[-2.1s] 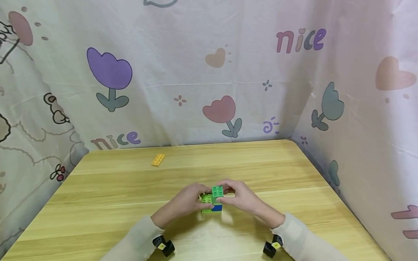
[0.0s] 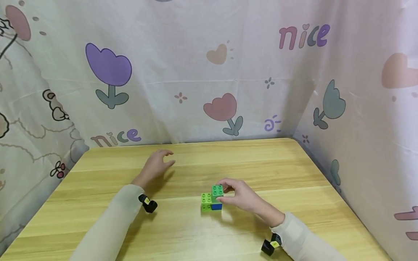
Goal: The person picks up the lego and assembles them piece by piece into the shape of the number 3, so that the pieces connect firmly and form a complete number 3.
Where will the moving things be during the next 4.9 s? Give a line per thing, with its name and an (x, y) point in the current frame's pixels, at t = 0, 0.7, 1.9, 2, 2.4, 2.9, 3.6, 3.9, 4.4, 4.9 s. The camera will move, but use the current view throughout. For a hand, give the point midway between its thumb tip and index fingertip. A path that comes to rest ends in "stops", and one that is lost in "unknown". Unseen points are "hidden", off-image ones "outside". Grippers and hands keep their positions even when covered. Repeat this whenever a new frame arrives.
flat yellow lego plate: (159, 156) (161, 155) (162, 155) (163, 155) (163, 154) (168, 152) (176, 150) (182, 152) (191, 157) (197, 165)
left hand: (168, 158) (159, 156) (156, 155) (156, 155) (157, 154) (162, 153) (172, 151) (179, 153) (189, 158) (197, 167)

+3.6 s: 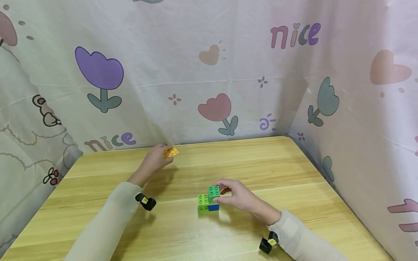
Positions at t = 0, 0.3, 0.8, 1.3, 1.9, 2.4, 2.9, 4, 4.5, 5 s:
flat yellow lego plate: (170, 152) (177, 154) (185, 159) (191, 167) (200, 176) (206, 184) (209, 189) stops
left hand: (167, 153) (174, 155) (184, 160) (192, 168) (201, 179) (208, 188) (211, 192) (213, 192) (213, 194) (213, 195)

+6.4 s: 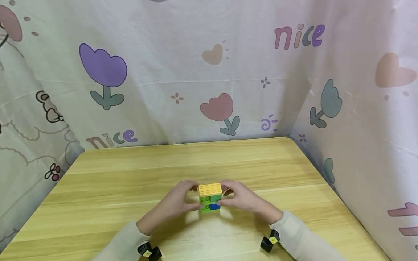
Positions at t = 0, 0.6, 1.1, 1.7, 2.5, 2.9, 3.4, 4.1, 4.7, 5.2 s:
flat yellow lego plate: (210, 189) (210, 190) (209, 189) (207, 180) (208, 173) (210, 172) (210, 171) (208, 173) stops
green and blue lego stack: (211, 202) (211, 203) (210, 203) (211, 198) (211, 194) stops
left hand: (198, 198) (198, 202) (198, 202) (198, 197) (198, 191) stops
right hand: (211, 200) (212, 200) (211, 200) (211, 192) (213, 185) (214, 184) (213, 183) (211, 186) stops

